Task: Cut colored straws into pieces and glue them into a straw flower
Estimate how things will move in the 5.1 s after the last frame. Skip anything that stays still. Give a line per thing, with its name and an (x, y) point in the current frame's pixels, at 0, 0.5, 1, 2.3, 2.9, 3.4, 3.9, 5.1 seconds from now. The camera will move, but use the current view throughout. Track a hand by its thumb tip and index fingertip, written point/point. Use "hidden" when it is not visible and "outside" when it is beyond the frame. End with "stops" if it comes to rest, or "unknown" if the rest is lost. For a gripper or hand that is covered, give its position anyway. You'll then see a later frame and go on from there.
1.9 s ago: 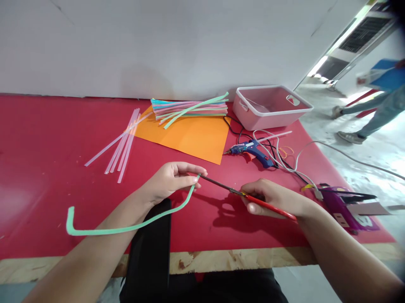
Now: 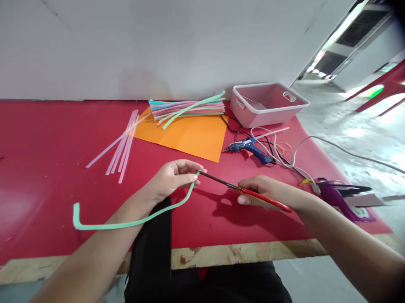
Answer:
long light green pipe cleaner: (136, 223) (136, 222) (140, 214) (195, 243) (194, 239) (194, 235) (194, 231) (173, 230)
scissors with red and yellow handles: (240, 189) (239, 192) (246, 194) (243, 197) (241, 196) (243, 198) (237, 194) (233, 194)
left hand: (198, 177)/(200, 169) (198, 181)/(203, 172) (197, 182)/(199, 165) (198, 173)/(191, 170) (197, 172)/(189, 167) (196, 172)/(188, 167) (194, 170)/(186, 165) (198, 171)/(197, 172)
right hand: (237, 204)/(254, 201) (244, 202)/(253, 202) (244, 210)/(262, 204) (234, 212)/(258, 212) (232, 210)/(255, 212) (236, 213)/(258, 212) (226, 205)/(251, 208) (225, 205)/(251, 211)

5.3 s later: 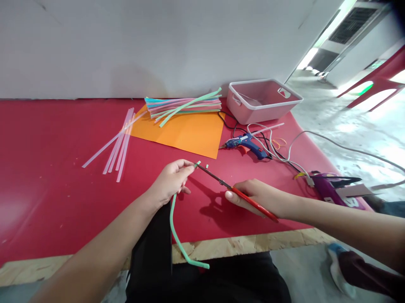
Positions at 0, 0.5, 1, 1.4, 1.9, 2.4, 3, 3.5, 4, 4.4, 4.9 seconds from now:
long light green pipe cleaner: (172, 226) (173, 229) (179, 230) (179, 229) (180, 229) (187, 229) (187, 228) (190, 227) (197, 216) (181, 226) (186, 228)
left hand: (195, 167)/(195, 170) (195, 166)/(197, 169) (197, 168)/(198, 171) (198, 170)/(199, 173) (200, 171)/(200, 174) (200, 171)/(197, 178) (200, 172)/(196, 179) (199, 172)/(195, 180) (194, 165)/(193, 172) (195, 167)/(192, 172) (198, 172)/(196, 177)
right hand: (225, 201)/(247, 204) (224, 199)/(248, 203) (223, 199)/(248, 202) (222, 197)/(248, 207) (221, 197)/(246, 209) (222, 196)/(241, 209) (223, 196)/(241, 207) (221, 197)/(245, 203) unknown

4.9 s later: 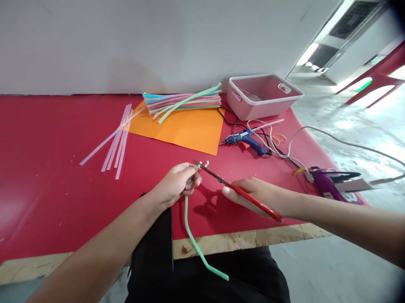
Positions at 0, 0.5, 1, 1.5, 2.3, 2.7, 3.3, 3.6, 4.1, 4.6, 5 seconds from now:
long light green pipe cleaner: (187, 224) (188, 223) (189, 223) (189, 223) (188, 222) (187, 219) (182, 209) (189, 209) (185, 213) (195, 214) (194, 211)
scissors with red and yellow handles: (232, 186) (230, 185) (229, 184) (230, 184) (229, 183) (227, 183) (236, 174) (236, 176) (229, 181) (226, 182) (223, 182)
left hand: (198, 169)/(196, 173) (198, 168)/(197, 172) (199, 168)/(196, 173) (200, 169)/(198, 173) (201, 168)/(198, 173) (201, 167)/(198, 172) (192, 157)/(189, 161) (192, 161)/(191, 162) (198, 165)/(195, 169) stops
right hand: (221, 195)/(246, 203) (218, 194)/(241, 202) (219, 192)/(240, 203) (220, 194)/(244, 200) (215, 190)/(249, 202) (215, 191)/(245, 200) (233, 166)/(242, 196) (230, 172)/(242, 198) (220, 183)/(233, 206) (215, 182)/(235, 203) (211, 191)/(235, 203)

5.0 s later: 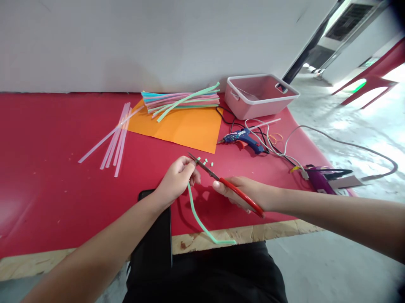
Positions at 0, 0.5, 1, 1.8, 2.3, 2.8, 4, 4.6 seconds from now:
long light green pipe cleaner: (192, 207) (192, 206) (183, 207) (189, 212) (190, 210) (199, 204) (205, 211) (181, 197)
scissors with red and yellow handles: (221, 179) (220, 179) (224, 173) (222, 179) (219, 178) (219, 174) (218, 172) (227, 163)
left hand: (195, 163)/(194, 167) (195, 163)/(194, 168) (193, 158)/(191, 164) (196, 163)/(194, 167) (195, 164)/(193, 167) (196, 164)/(194, 167) (197, 163)/(195, 169) (183, 153)/(179, 159)
right hand: (209, 187)/(232, 199) (209, 187)/(235, 202) (218, 167)/(226, 198) (211, 185)/(230, 198) (206, 184)/(225, 196) (210, 182)/(224, 198) (208, 177)/(231, 201) (224, 174)/(233, 167)

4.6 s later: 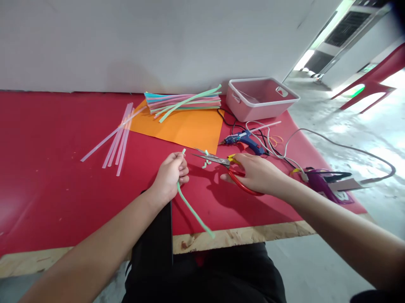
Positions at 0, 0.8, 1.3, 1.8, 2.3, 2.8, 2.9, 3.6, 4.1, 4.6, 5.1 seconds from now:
long light green pipe cleaner: (182, 196) (170, 194) (171, 183) (173, 188) (172, 188) (185, 190) (184, 194) (189, 194) (187, 195) (185, 196) (183, 201)
scissors with red and yellow handles: (228, 164) (224, 169) (251, 151) (250, 145) (249, 143) (240, 151) (232, 156) (224, 167) (220, 169) (220, 168) (221, 172)
small green pipe cleaner snippets: (207, 162) (207, 162) (207, 162) (208, 161) (203, 152) stops
left hand: (186, 153)/(181, 159) (204, 163)/(205, 164) (201, 158)/(197, 160) (213, 171)/(209, 157) (209, 153)/(205, 151) (195, 146)/(191, 152) (197, 151)/(194, 154) (195, 153)/(195, 156) (195, 153)/(197, 157) (197, 153)/(198, 156) (196, 156)/(196, 158)
right hand: (225, 175)/(234, 168) (228, 175)/(227, 162) (251, 162)/(252, 152) (247, 155)/(250, 149) (245, 154)/(254, 150) (235, 160)/(243, 157) (228, 165)/(235, 160) (219, 177)/(230, 173) (214, 177)/(228, 176) (213, 177)/(227, 177) (213, 181)/(230, 184)

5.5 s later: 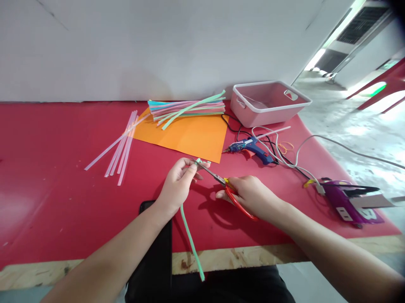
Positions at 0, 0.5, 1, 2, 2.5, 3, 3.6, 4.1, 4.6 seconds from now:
long light green pipe cleaner: (184, 215) (187, 210) (187, 210) (186, 209) (188, 207) (185, 208) (184, 211) (190, 207) (184, 207)
right hand: (216, 192)/(236, 197) (218, 191)/(233, 185) (217, 190)/(232, 190) (218, 192)/(237, 195) (220, 192)/(235, 188) (221, 191)/(233, 188) (220, 192)/(238, 197) (220, 192)/(235, 188) (218, 192)/(236, 191)

